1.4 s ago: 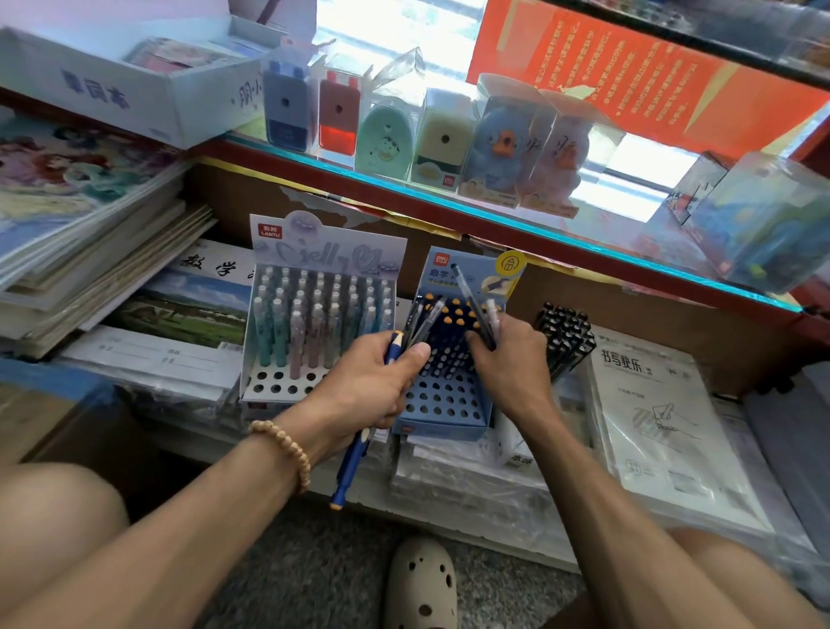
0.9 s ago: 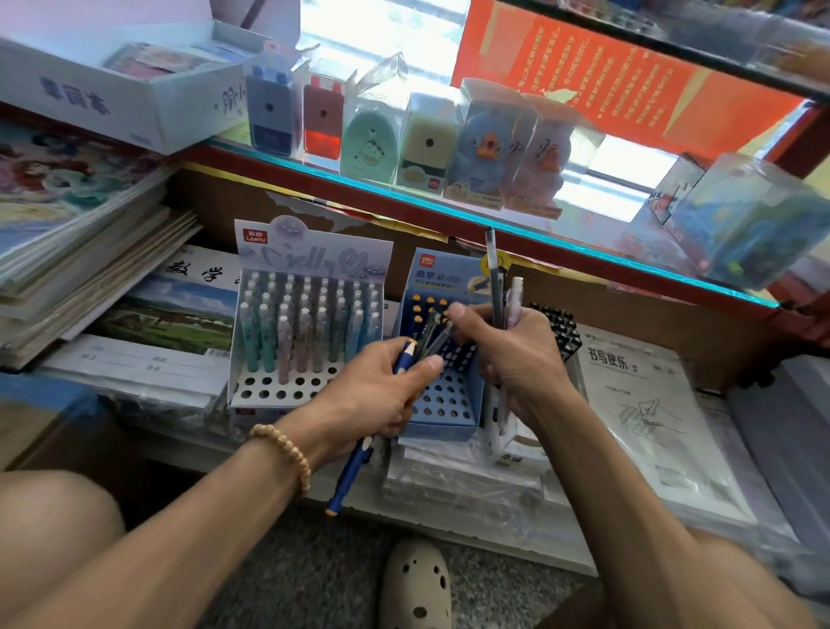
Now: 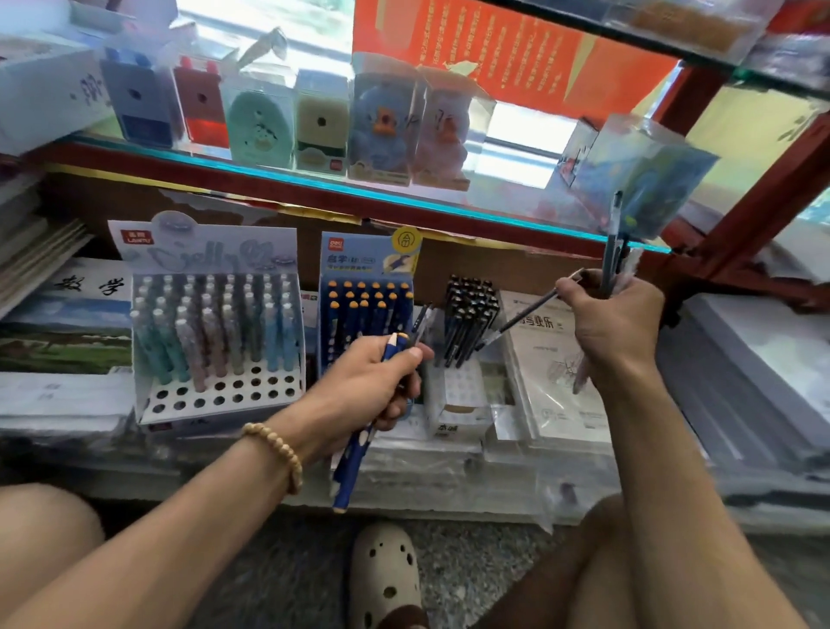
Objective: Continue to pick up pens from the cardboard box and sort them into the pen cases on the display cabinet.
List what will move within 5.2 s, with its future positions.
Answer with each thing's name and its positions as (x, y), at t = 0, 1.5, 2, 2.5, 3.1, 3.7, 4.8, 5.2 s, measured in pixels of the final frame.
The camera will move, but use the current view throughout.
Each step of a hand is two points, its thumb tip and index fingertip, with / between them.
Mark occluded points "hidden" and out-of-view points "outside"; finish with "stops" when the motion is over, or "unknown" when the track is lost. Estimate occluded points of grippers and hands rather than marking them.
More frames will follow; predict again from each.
black gel pen: (419, 331) (448, 321) (502, 322) (490, 337) (481, 345) hidden hidden hidden
blue pencil with white notches: (359, 432) (357, 401) (358, 407) (368, 413) (387, 396) (382, 380) (423, 310) (411, 323)
blue pencil with white notches: (367, 428) (351, 414) (353, 420) (355, 407) (334, 410) (320, 401) (324, 410) (339, 380)
clear gel pen with black tip: (610, 266) (522, 270) (578, 265) (520, 291) (487, 304) (390, 317) (472, 275) (434, 288)
black gel pen: (615, 292) (525, 309) (585, 301) (530, 314) (502, 323) (421, 348) (479, 304) (448, 309)
pastel pink pen: (606, 322) (525, 328) (585, 323) (536, 323) (512, 329) (439, 356) (485, 322) (462, 329)
left hand: (415, 349)/(434, 357) (422, 343)/(431, 365) (395, 323)/(416, 357) (363, 301)/(389, 346) (363, 302)/(380, 337) (362, 292)/(371, 321) (317, 304)/(346, 354) (309, 294)/(331, 350)
right hand: (555, 273)/(564, 281) (467, 293)/(483, 285) (533, 278)/(550, 274) (492, 303)/(506, 303) (471, 316)/(474, 328) (379, 375)/(378, 370) (436, 299)/(440, 305) (417, 310)/(424, 323)

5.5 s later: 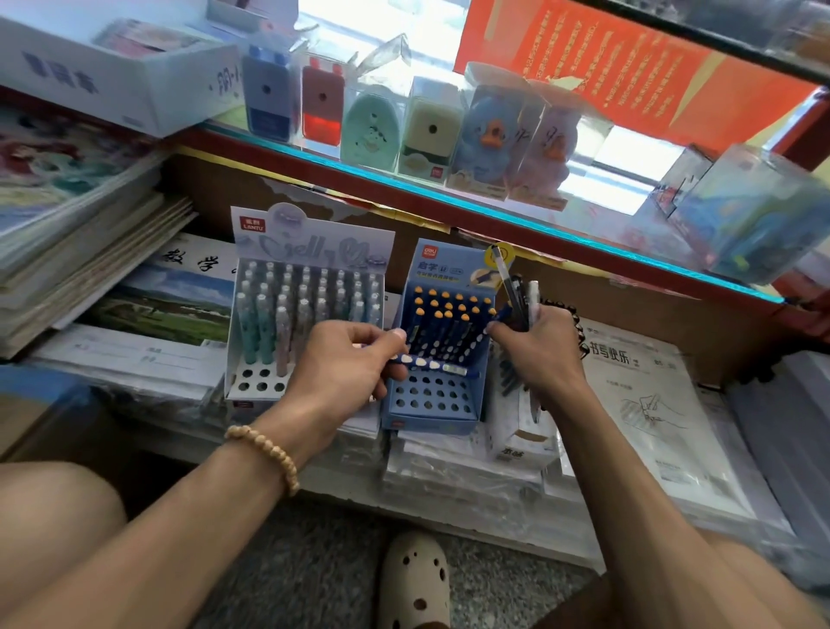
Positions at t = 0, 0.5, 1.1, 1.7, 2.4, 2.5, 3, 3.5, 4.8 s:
blue pencil with white notches: (480, 340) (471, 345) (458, 348) hidden hidden hidden hidden hidden hidden
blue pencil with white notches: (412, 361) (409, 330) (417, 306) (460, 340) (497, 338) (492, 340) (478, 346) (467, 354) hidden
clear gel pen with black tip: (512, 298) (505, 304) (483, 315) (542, 286) (555, 288) (544, 294) (521, 297) (493, 311) (484, 312)
black gel pen: (523, 324) (516, 330) (525, 333) (536, 337) (562, 321) (552, 323) (530, 322) (505, 334) (577, 361)
pastel pink pen: (534, 348) (527, 352) (503, 340) (547, 351) (566, 342) (557, 344) (539, 345) (520, 349) (602, 378)
left hand: (399, 327)/(406, 351) (378, 320)/(385, 333) (376, 324)/(384, 328) (431, 371)/(439, 368) (435, 377)/(425, 383) (440, 384)/(430, 388) (439, 397)/(427, 393) (433, 409)/(422, 403) (435, 268)/(445, 277)
right hand: (488, 325)/(496, 335) (484, 329)/(487, 335) (462, 335)/(474, 348) (489, 312)/(486, 311) (517, 308)/(523, 309) (513, 309)/(518, 315) (500, 319)/(501, 324) (480, 330)/(489, 346) (556, 332)/(523, 349)

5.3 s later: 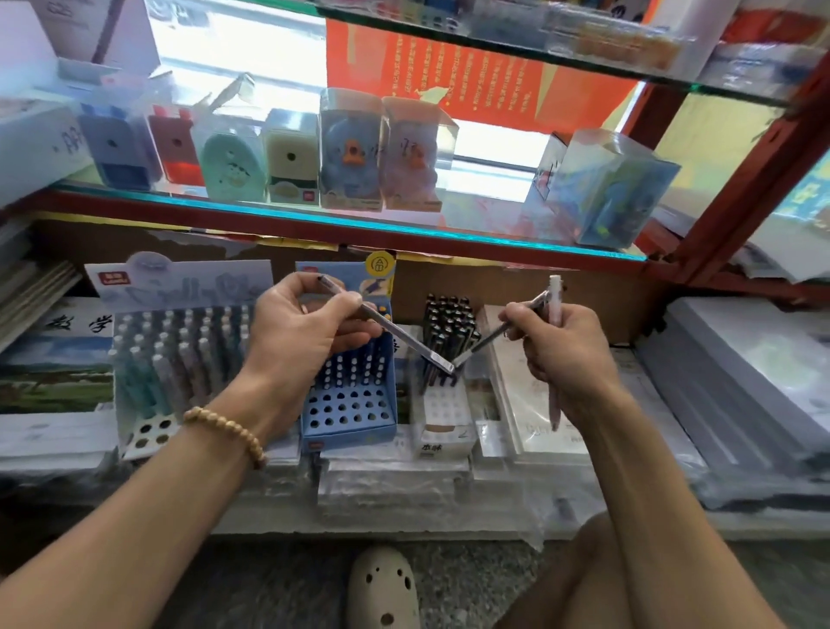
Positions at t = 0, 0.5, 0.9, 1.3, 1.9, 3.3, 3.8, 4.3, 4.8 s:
clear gel pen with black tip: (393, 328) (374, 338) (361, 359) (364, 374) (332, 346) (81, 328) (92, 340) (305, 343) (496, 340)
black gel pen: (499, 331) (477, 358) (458, 368) (451, 367) hidden hidden hidden hidden hidden
pastel pink pen: (555, 353) (527, 362) (483, 357) (473, 349) (497, 355) (191, 386) (185, 379) hidden hidden
left hand: (353, 289)/(346, 285) (346, 347)/(330, 331) (334, 376)/(335, 354) (328, 374)/(333, 363) (298, 362)/(315, 367) (46, 374)/(41, 365) (54, 390)/(47, 380) (280, 390)/(274, 387) (414, 430)/(409, 429)
right hand: (509, 305)/(501, 322) (486, 341)/(484, 349) (459, 362)/(465, 368) (443, 344)/(456, 364) (494, 298)/(474, 313) (197, 371)/(198, 386) (198, 356)/(205, 377) (324, 306)/(327, 285) (513, 310)/(521, 296)

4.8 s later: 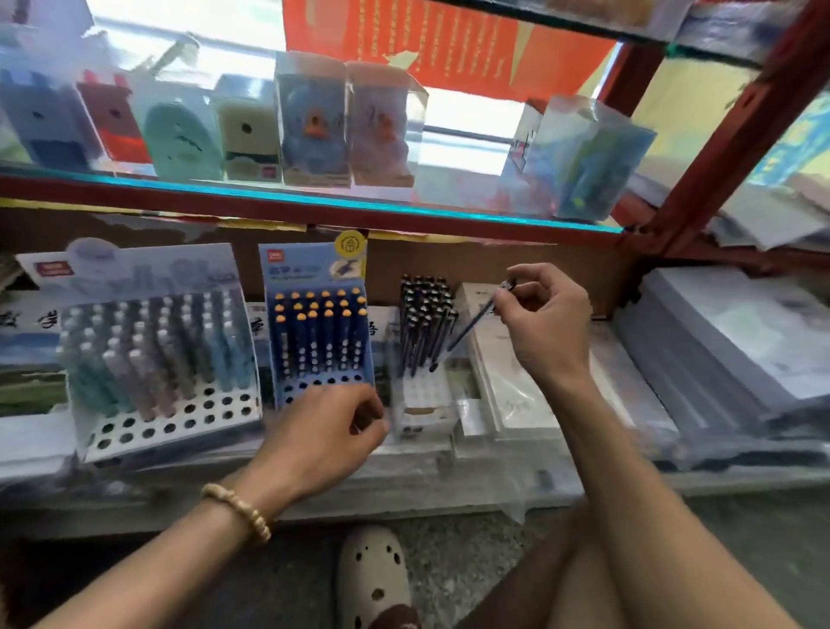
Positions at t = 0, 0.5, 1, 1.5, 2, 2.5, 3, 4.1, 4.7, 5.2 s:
clear gel pen with black tip: (477, 318) (445, 345) (430, 339) hidden hidden hidden hidden hidden hidden hidden
left hand: (395, 412)/(390, 411) (392, 413)/(385, 411) (375, 413)/(369, 410) (237, 403)/(232, 390) outside unknown
right hand: (493, 286)/(502, 272) (450, 324)/(447, 314) (432, 305)/(442, 288) (226, 292)/(243, 260) outside outside outside outside outside outside

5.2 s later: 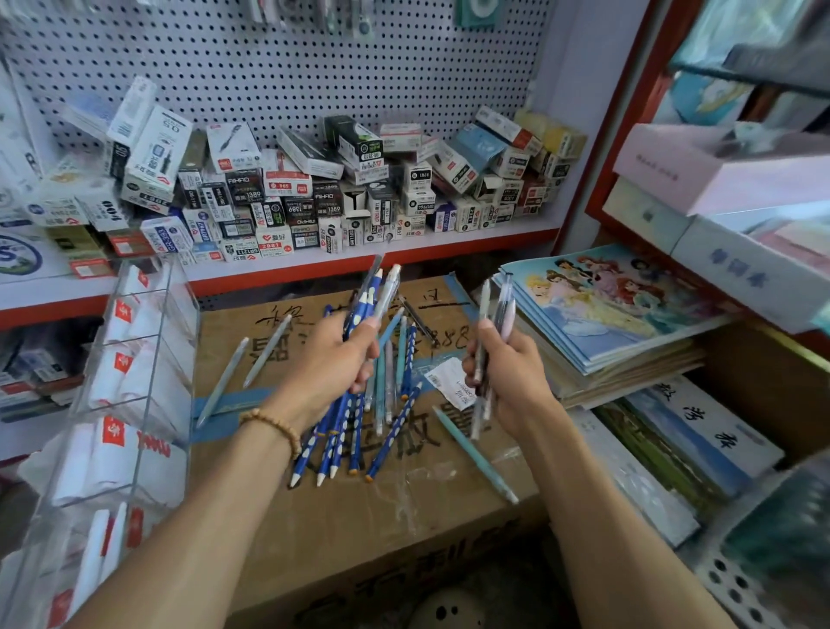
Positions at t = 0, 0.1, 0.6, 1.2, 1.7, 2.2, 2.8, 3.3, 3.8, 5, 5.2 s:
bunch of blue pencils and a white pen: (355, 340) (373, 345) (499, 379) (769, 410) outside outside outside outside outside outside outside
bunch of pink, teal and black pens: (494, 350) (511, 344) (742, 309) outside hidden hidden hidden hidden hidden hidden hidden
clear gel pen with black tip: (370, 288) (397, 277) (561, 291) outside outside outside hidden hidden outside hidden hidden
pale green pen: (482, 337) (485, 330) (604, 272) outside outside outside hidden hidden hidden outside outside
left hand: (375, 318)/(379, 331) (398, 319)/(402, 337) (544, 353)/(546, 378) outside/(797, 445) outside outside outside outside outside outside outside
right hand: (483, 321)/(472, 347) (484, 314)/(481, 340) (579, 263)/(570, 279) outside outside outside unknown

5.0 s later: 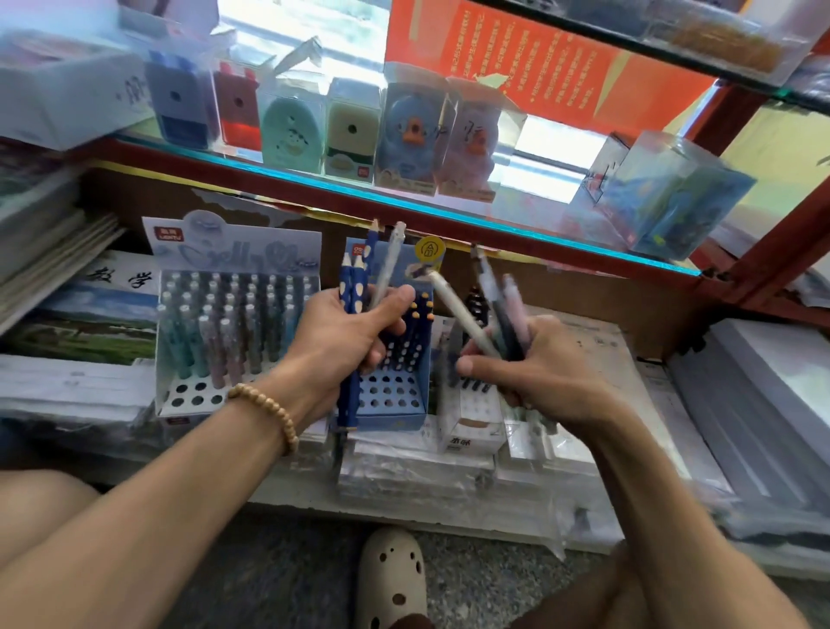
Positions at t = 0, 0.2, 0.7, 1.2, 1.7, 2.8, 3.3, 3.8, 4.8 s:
bunch of blue pencils and a white pen: (361, 318) (338, 308) (186, 312) (67, 297) (85, 291) (45, 282) (81, 272) (255, 337) (346, 343)
bunch of pink, teal and black pens: (512, 331) (461, 333) (416, 298) (379, 244) (313, 267) (259, 274) (323, 287) (456, 277) (552, 304)
pale green pen: (464, 318) (414, 333) (306, 298) (291, 290) (260, 318) (199, 332) hidden hidden hidden
clear gel pen with black tip: (493, 309) (437, 311) (414, 261) (355, 213) (288, 251) (230, 259) (210, 279) (357, 295) (495, 355)
left hand: (412, 291)/(403, 304) (381, 289)/(382, 301) (246, 311)/(243, 304) (146, 275)/(121, 303) (148, 259)/(126, 290) (117, 244)/(115, 266) (142, 241)/(137, 250) (311, 330)/(307, 337) (383, 307)/(394, 339)
right hand: (458, 367)/(466, 365) (410, 372)/(422, 368) (366, 276)/(369, 284) (319, 250)/(327, 255) (277, 290)/(282, 298) (214, 319)/(224, 315) (261, 292)/(275, 299) (409, 252)/(407, 259) (505, 320)/(516, 320)

